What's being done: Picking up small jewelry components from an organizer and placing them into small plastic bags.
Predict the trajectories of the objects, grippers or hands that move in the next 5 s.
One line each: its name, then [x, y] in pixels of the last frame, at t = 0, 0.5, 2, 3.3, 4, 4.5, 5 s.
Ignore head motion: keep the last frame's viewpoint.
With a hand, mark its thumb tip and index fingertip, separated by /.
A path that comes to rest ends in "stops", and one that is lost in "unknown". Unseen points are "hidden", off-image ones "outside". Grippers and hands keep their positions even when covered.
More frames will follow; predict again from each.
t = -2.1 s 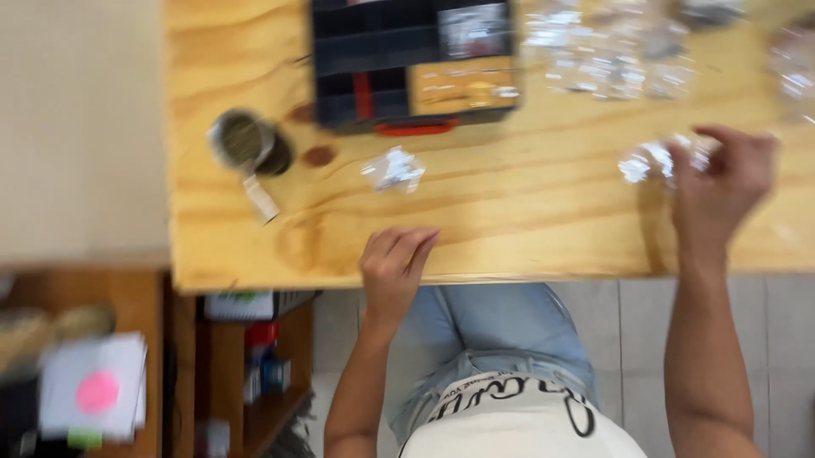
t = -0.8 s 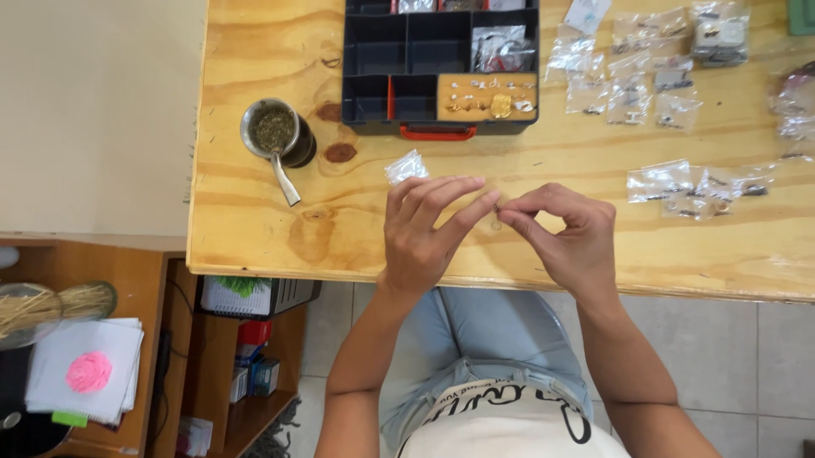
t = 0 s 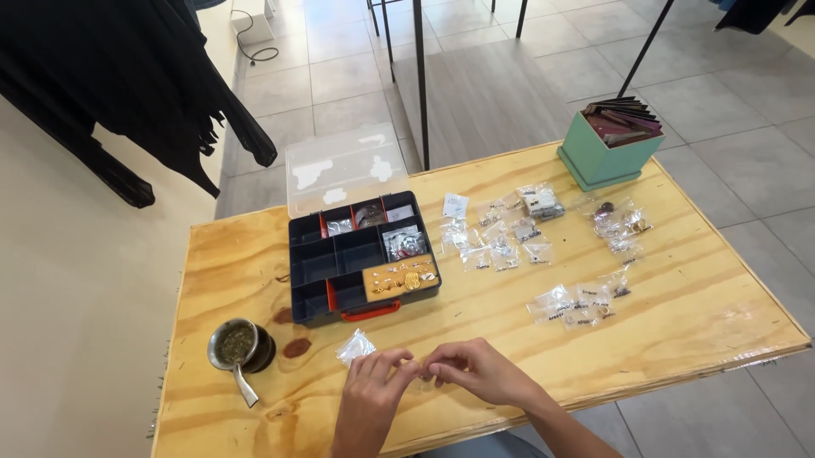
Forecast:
small clear plastic bag with label: [423, 379] [437, 395] [420, 361] [417, 360] [421, 355] [426, 334] [426, 328]
left hand: [415, 372]/[415, 367] [420, 383]/[433, 381] [410, 362]/[415, 357] [409, 342]/[401, 324] [409, 344]/[410, 342] [413, 334]/[415, 333] [411, 332]/[412, 333]
right hand: [430, 368]/[421, 372] [440, 391]/[436, 391] [430, 368]/[430, 362] [417, 347]/[416, 345] [422, 352]/[423, 345] [433, 328]/[432, 321] [435, 326]/[434, 315]

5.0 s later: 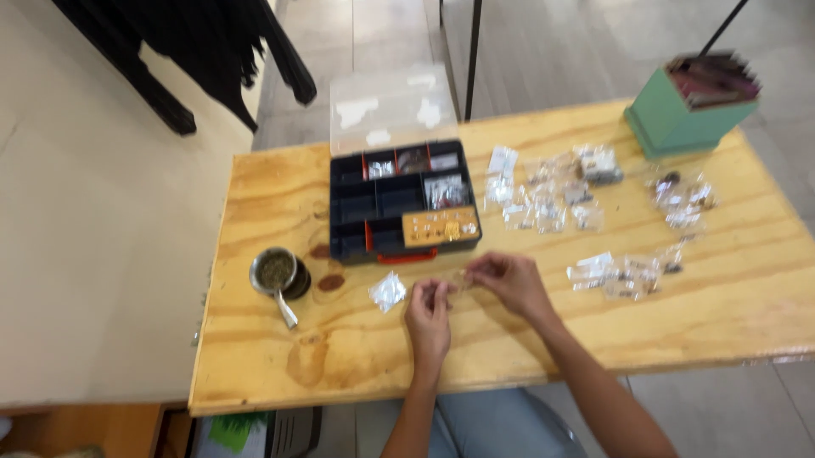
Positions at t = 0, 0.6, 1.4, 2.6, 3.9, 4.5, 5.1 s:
small clear plastic bag with label: [458, 281] [453, 277] [452, 282] [480, 278] [468, 273] stops
tiny gold jewelry piece: hidden hidden hidden hidden [470, 197] [478, 214] [482, 207]
left hand: [442, 283]/[443, 285] [435, 281]/[438, 282] [434, 282]/[439, 285] [409, 291]/[414, 281] [458, 194]/[447, 184] [473, 217]/[441, 207] [458, 200]/[451, 193]
right hand: [467, 281]/[467, 270] [457, 276]/[459, 266] [457, 279]/[457, 267] [495, 269]/[497, 262] [492, 192]/[500, 169] [486, 211]/[490, 213] [488, 202]/[493, 199]

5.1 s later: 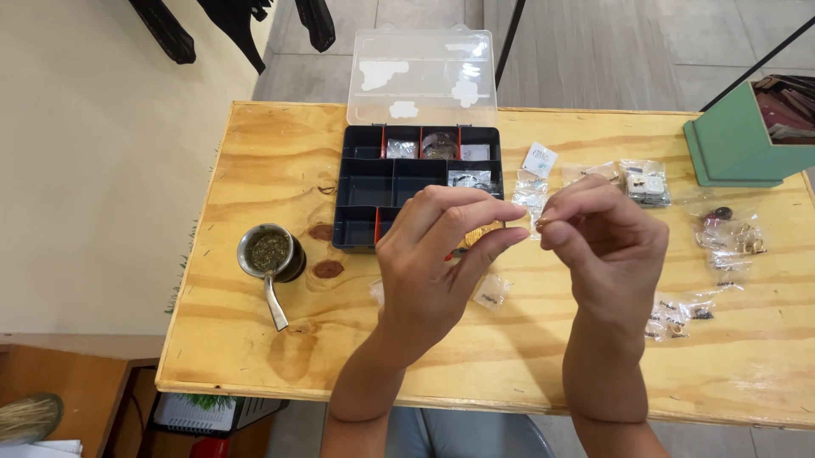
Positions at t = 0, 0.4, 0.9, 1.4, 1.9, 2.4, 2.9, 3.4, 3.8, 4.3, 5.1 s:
small clear plastic bag with label: [492, 291] [492, 291] [492, 291] [492, 291] [488, 288] [487, 313] [489, 350] [475, 337] [464, 282] [467, 287] [466, 265]
tiny gold jewelry piece: [537, 228] [538, 234] [533, 237] [599, 217] [563, 294] hidden hidden hidden hidden hidden hidden
left hand: [520, 224]/[514, 214] [528, 229]/[523, 230] [521, 232]/[522, 230] [515, 259]/[504, 240] [498, 301]/[470, 281] [475, 303]/[474, 300] [482, 328]/[481, 316] [471, 321]/[469, 318] [474, 304]/[473, 279] [462, 314]/[469, 301] [468, 268]/[465, 246]
right hand: [547, 223]/[552, 220] [537, 234]/[546, 230] [533, 240]/[544, 235] [616, 215]/[628, 207] [566, 292]/[571, 289] [495, 337]/[495, 335] [495, 367]/[493, 362] [492, 368]/[488, 366] [517, 321]/[526, 317] [506, 285]/[493, 277] [475, 259]/[479, 257]

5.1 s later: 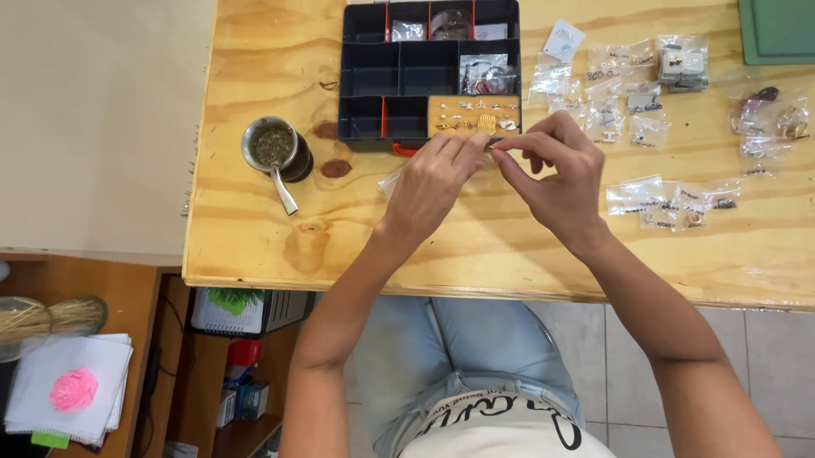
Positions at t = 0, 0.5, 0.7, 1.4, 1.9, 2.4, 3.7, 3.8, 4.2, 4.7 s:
small clear plastic bag with label: [484, 155] [490, 151] [494, 152] [507, 172] [514, 171] [540, 239] [402, 179] [406, 188] [427, 196] [427, 196]
small clear plastic bag with label: [390, 184] [390, 184] [390, 184] [390, 184] [390, 184] [390, 184] hidden hidden [394, 194] [480, 221]
left hand: [486, 160]/[483, 135] [488, 158]/[495, 113] [485, 153]/[483, 121] [497, 173]/[506, 170] [495, 225]/[484, 149] [523, 238]/[526, 236] [400, 196]/[385, 172] [398, 196]/[391, 177] [403, 201]/[402, 194] [474, 223]/[462, 219]
right hand: [494, 149]/[499, 145] [500, 143]/[491, 134] [500, 160]/[512, 121] [561, 178]/[491, 164] [522, 197]/[522, 178] [528, 240]/[535, 233] [513, 225]/[510, 216] [502, 228]/[499, 219] [498, 231]/[493, 222] [490, 224]/[484, 219]

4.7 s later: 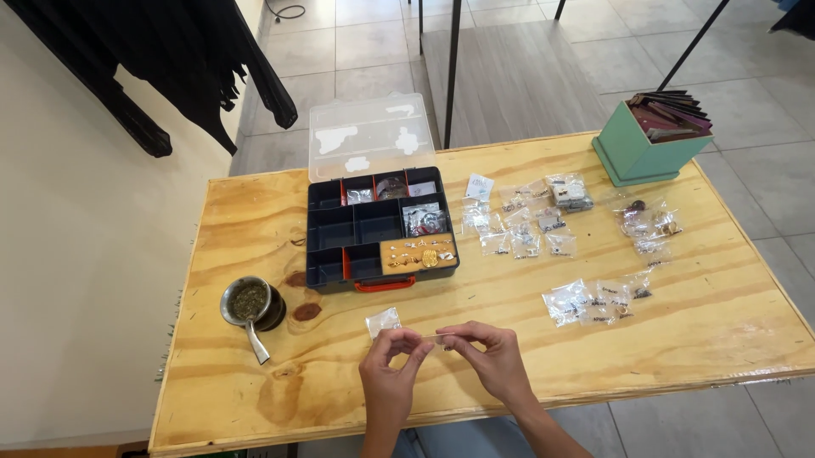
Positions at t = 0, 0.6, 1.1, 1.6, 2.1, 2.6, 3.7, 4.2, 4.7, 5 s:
small clear plastic bag with label: [433, 340] [434, 363] [429, 364] [431, 361] [435, 374] [434, 375] [438, 382] [444, 388] [441, 363] [441, 355]
left hand: [428, 342]/[418, 340] [432, 351]/[426, 344] [429, 355]/[419, 345] [429, 359]/[431, 351] [436, 369]/[435, 360] [442, 365]/[451, 360] [444, 371]/[445, 376] [451, 383]/[442, 391] [420, 351]/[420, 357] [425, 349]/[419, 342]
right hand: [443, 340]/[438, 337] [439, 358]/[430, 340] [431, 363]/[429, 348] [429, 370]/[430, 354] [435, 384]/[444, 374] [440, 375]/[449, 364] [444, 386]/[460, 372] [457, 397]/[462, 383] [454, 361]/[461, 358] [456, 357]/[460, 344]

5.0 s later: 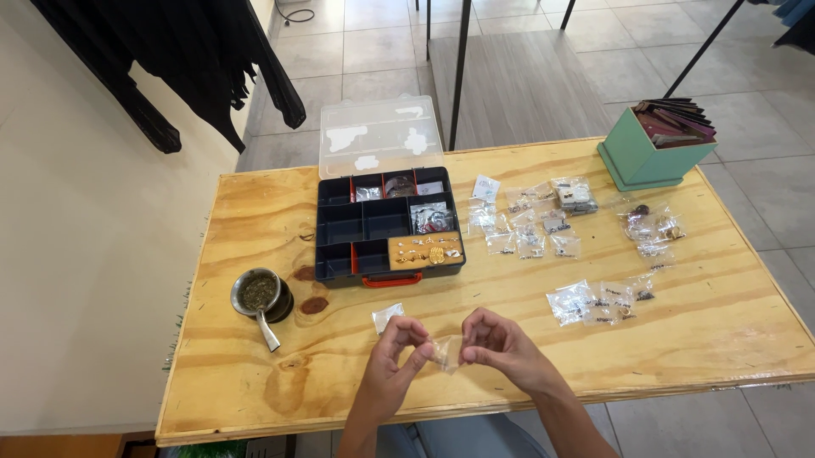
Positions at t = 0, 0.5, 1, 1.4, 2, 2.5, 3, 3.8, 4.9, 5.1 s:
small clear plastic bag with label: [446, 352] [449, 343] [445, 341] [448, 351] [450, 362] [453, 357] [442, 356] [452, 338] [448, 291] [445, 299]
left hand: [431, 345]/[425, 337] [436, 349]/[432, 322] [452, 361]/[457, 359] [458, 368]/[446, 359] [442, 348]/[451, 341] [441, 349]/[449, 341] [442, 341]/[439, 334] [443, 325]/[437, 326] [431, 289]/[433, 289] [429, 298]/[434, 298]
right hand: [461, 353]/[465, 341] [461, 349]/[448, 332] [456, 338]/[456, 337] [458, 338]/[458, 335] [460, 334]/[456, 343] [455, 340]/[454, 347] [443, 354]/[443, 342] [453, 330]/[453, 329] [467, 293]/[461, 292] [455, 295]/[455, 288]

